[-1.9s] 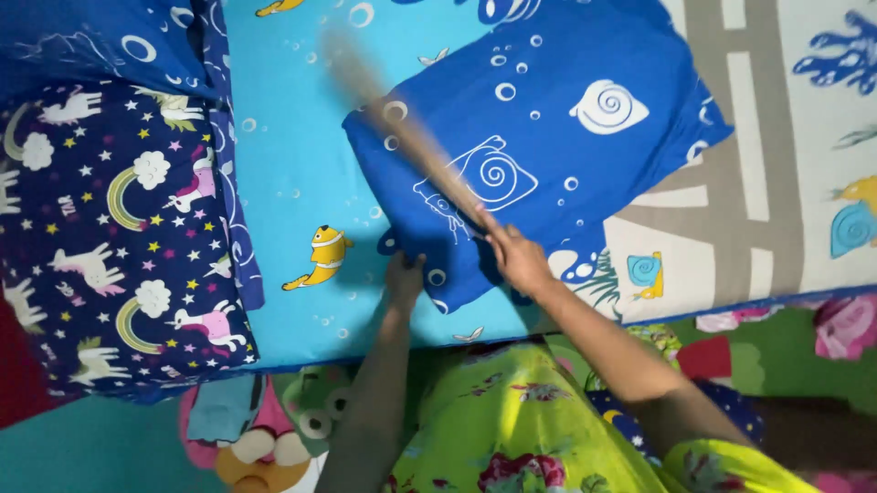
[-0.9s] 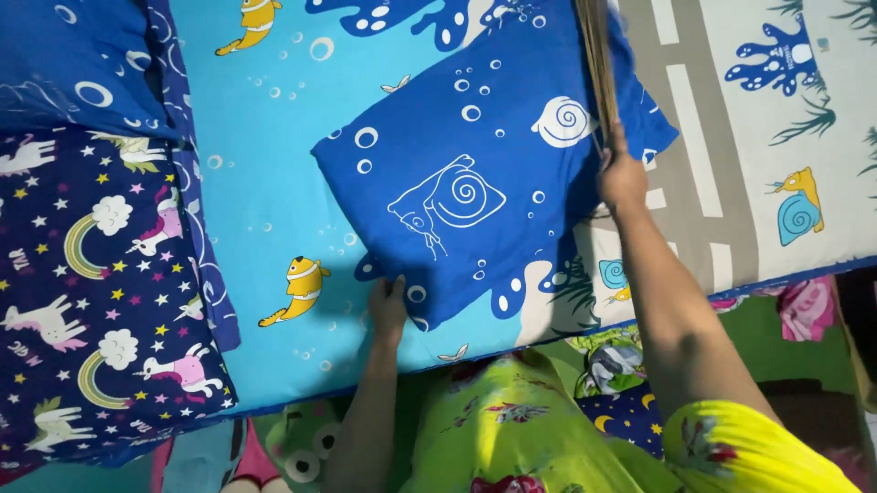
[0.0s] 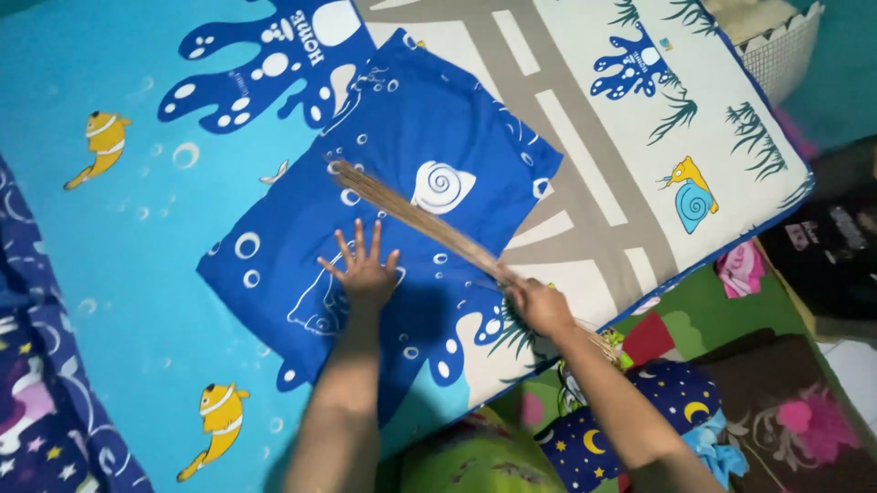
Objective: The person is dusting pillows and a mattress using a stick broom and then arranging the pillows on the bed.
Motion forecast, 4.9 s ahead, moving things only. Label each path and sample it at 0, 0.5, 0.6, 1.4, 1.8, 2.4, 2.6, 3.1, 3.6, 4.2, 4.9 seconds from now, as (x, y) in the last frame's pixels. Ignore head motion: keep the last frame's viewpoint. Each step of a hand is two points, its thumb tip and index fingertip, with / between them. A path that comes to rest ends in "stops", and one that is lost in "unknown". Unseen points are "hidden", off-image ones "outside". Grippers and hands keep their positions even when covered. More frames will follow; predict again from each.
blue snail-print pillow: (384, 219) (384, 219) (384, 219) (366, 210) (389, 26) (455, 156) (458, 152) (458, 152) (458, 152) (458, 153) (466, 161)
stick broom: (459, 246) (457, 222) (480, 184) (502, 176) (636, 152) (594, 150) (438, 182) (540, 110) (605, 65) (615, 148) (510, 191)
left hand: (396, 251)/(378, 221) (394, 256)/(376, 224) (378, 271)/(363, 240) (286, 213)/(246, 210) (485, 105)/(487, 86) (395, 251)/(397, 240) (450, 240)/(427, 217) (457, 236)/(426, 205) (460, 235)/(428, 205) (456, 296)/(420, 297) (411, 295)/(393, 304)
right hand: (515, 286)/(511, 273) (521, 253)/(522, 243) (539, 240)/(541, 234) (511, 240)/(521, 206) (609, 199)/(626, 182) (576, 227)/(591, 198) (495, 247)/(495, 244) (552, 165)/(548, 163) (594, 123)/(597, 128) (593, 205)/(607, 180) (543, 262)/(543, 252)

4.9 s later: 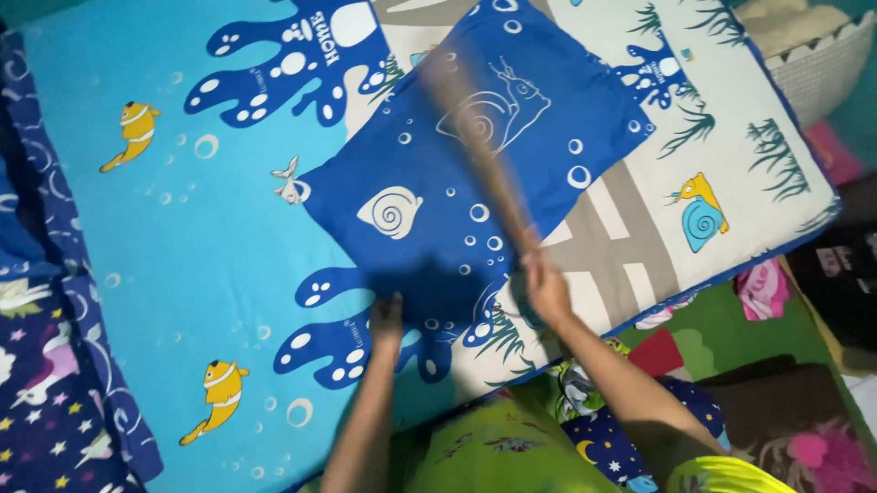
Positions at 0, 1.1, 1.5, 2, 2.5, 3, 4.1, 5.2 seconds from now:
blue snail-print pillow: (466, 164) (417, 207) (396, 195) (409, 200) (411, 225) (418, 231) (391, 162) (391, 316)
stick broom: (500, 199) (636, 164) stops
left hand: (401, 293)/(386, 300) (327, 266)/(308, 281) (339, 335)/(333, 350) (327, 295)/(314, 302) (318, 328)/(309, 317) (311, 172)/(294, 172) (339, 237)/(309, 245) (298, 366)/(278, 347)
right hand: (530, 270)/(533, 261) (507, 155)/(518, 173) (500, 95)/(510, 92) (477, 274)/(506, 276) (505, 287)/(520, 295) (509, 143)/(513, 151) (460, 205)/(489, 205) (428, 275)/(445, 250)

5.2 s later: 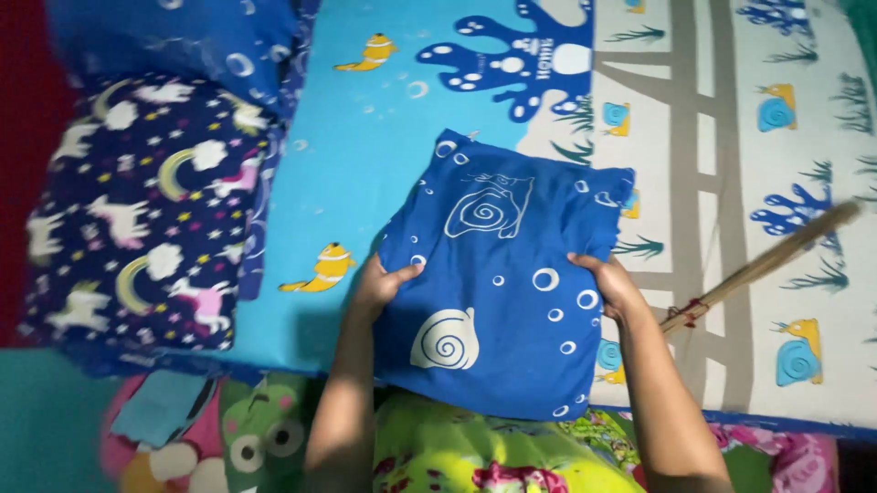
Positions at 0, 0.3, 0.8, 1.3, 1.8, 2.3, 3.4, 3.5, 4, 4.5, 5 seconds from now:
blue snail-print pillow: (500, 274) (419, 284) (129, 160) (142, 195) (142, 202) (133, 202) (187, 216) (187, 204) (173, 198) (197, 211) (212, 228)
left hand: (425, 264)/(411, 245) (294, 273)/(283, 249) outside outside outside/(20, 264) (0, 295)/(20, 304) (55, 99)/(61, 107) (68, 98)/(57, 96) (121, 54)/(138, 45) (127, 60)/(137, 70) (140, 71)/(136, 76)
right hand: (563, 251)/(575, 245) (457, 247)/(475, 228) (114, 171)/(152, 135) (135, 241)/(206, 237) (124, 246)/(157, 258) (97, 314)/(160, 301) (229, 131)/(263, 132) (238, 130)/(260, 114) (150, 61)/(160, 49) (213, 71)/(230, 79) (250, 69)/(269, 75)

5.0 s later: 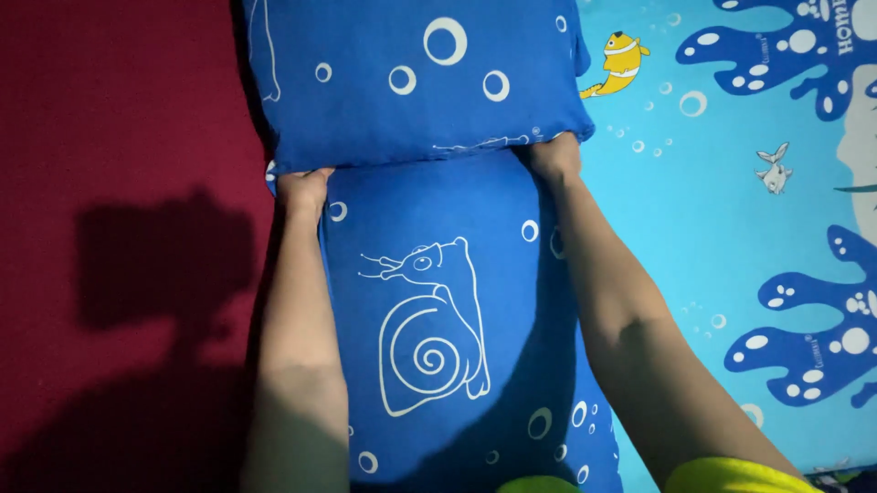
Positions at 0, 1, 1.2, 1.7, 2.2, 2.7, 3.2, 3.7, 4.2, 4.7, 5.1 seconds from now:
blue snail-print pillow: (449, 329) (442, 314) (449, 321) (443, 317) (453, 317) (456, 347) (470, 358) (567, 295) stops
left hand: (332, 161)/(322, 167) (316, 160)/(305, 175) (336, 173)/(325, 175) (295, 227)/(301, 229) (315, 380)/(325, 387) outside/(337, 488) outside outside (471, 477)/(425, 453) (630, 480)/(637, 437) (704, 417)/(687, 381)
right hand: (524, 136)/(539, 136) (570, 141)/(568, 157) (559, 149)/(558, 150) (579, 211)/(575, 217) (572, 303)/(562, 305) (586, 472)/(587, 436) outside outside/(616, 476) outside/(604, 450) outside outside

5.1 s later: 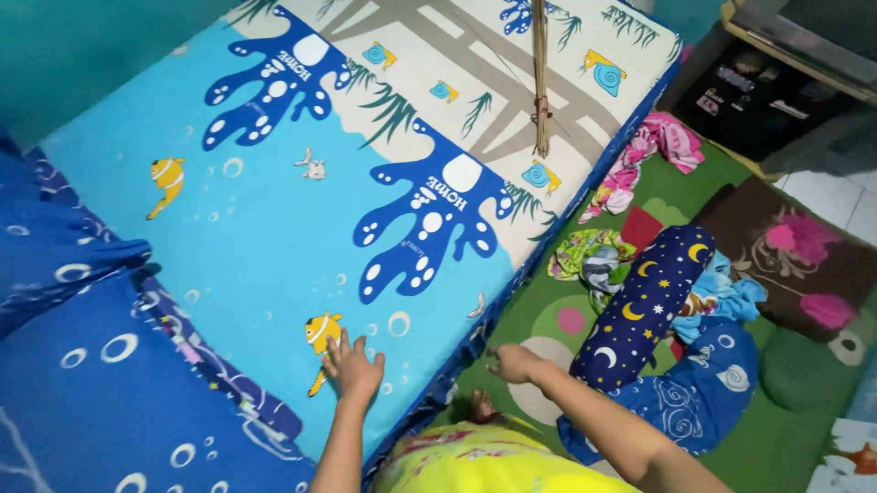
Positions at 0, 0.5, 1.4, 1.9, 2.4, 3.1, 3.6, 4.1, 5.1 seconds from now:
stick broom: (540, 68) (540, 68) (534, 48) (512, 77) (483, 97) (481, 101) (480, 99) (488, 85) (483, 103)
left hand: (380, 353)/(362, 336) (401, 332)/(372, 322) (522, 129)/(510, 144) (510, 138)/(507, 148) (485, 150)/(491, 158) (495, 150)/(495, 158) (487, 145)/(495, 156) (489, 138)/(497, 149) (496, 162)/(489, 163)
right hand: (486, 367)/(486, 352) (517, 278)/(513, 280) (522, 131)/(528, 125) (522, 134)/(515, 144) (484, 136)/(486, 148) (482, 141)/(485, 152) (479, 143)/(485, 148) (484, 104)/(482, 108) (510, 31)/(507, 34)

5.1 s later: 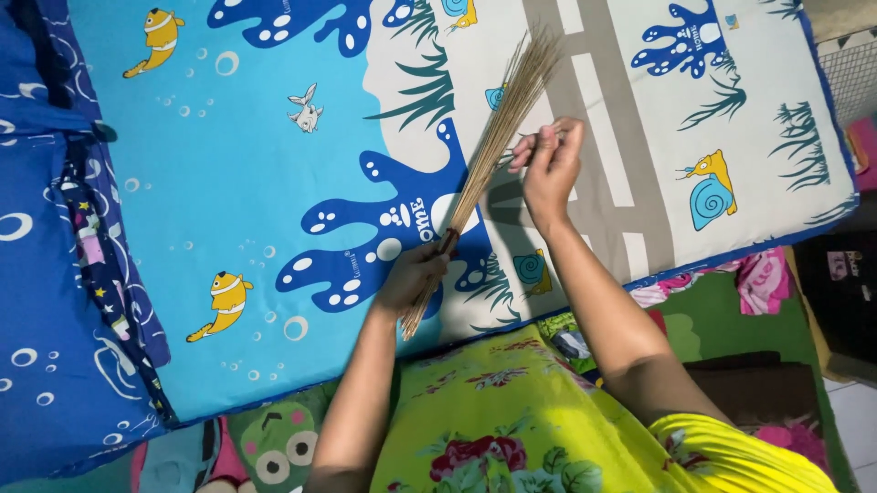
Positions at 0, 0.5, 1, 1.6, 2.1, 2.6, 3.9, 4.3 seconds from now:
stick broom: (474, 185) (479, 166) (471, 135) (459, 133) (461, 133) (459, 125) (392, 146) (343, 136)
left hand: (449, 258)/(451, 246) (448, 266)/(442, 245) (448, 227)/(434, 202) (433, 213)/(425, 193) (434, 224)/(420, 200) (413, 217)/(417, 203) (384, 208)/(391, 195) (373, 221)/(366, 206)
right hand: (549, 128)/(546, 129) (529, 133)/(530, 133) (475, 136)/(484, 128) (468, 115)/(475, 108) (465, 137)/(472, 131) (460, 110)/(466, 120) (386, 167)/(393, 154) (355, 221)/(365, 219)

